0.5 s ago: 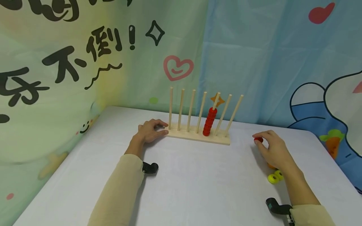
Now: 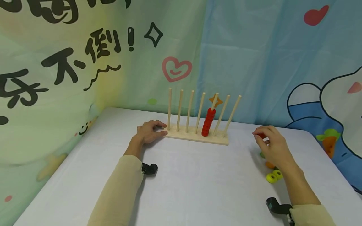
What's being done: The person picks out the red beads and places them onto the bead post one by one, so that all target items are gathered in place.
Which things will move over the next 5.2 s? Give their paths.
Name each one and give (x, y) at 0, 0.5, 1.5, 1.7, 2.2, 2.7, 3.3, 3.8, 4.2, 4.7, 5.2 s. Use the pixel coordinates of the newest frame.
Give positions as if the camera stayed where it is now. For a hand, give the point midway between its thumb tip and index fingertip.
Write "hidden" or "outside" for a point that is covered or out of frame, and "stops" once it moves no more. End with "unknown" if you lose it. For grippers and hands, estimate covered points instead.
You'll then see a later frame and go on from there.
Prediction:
red bead: (258, 134) (251, 134) (242, 128) (240, 128) (231, 125) (228, 118) (222, 110) (220, 98) (219, 92) (215, 97) (212, 106)
right hand: (256, 135) (251, 133) (241, 129) (239, 128) (234, 126) (230, 120) (224, 113) (222, 101) (220, 93) (219, 95) (225, 102)

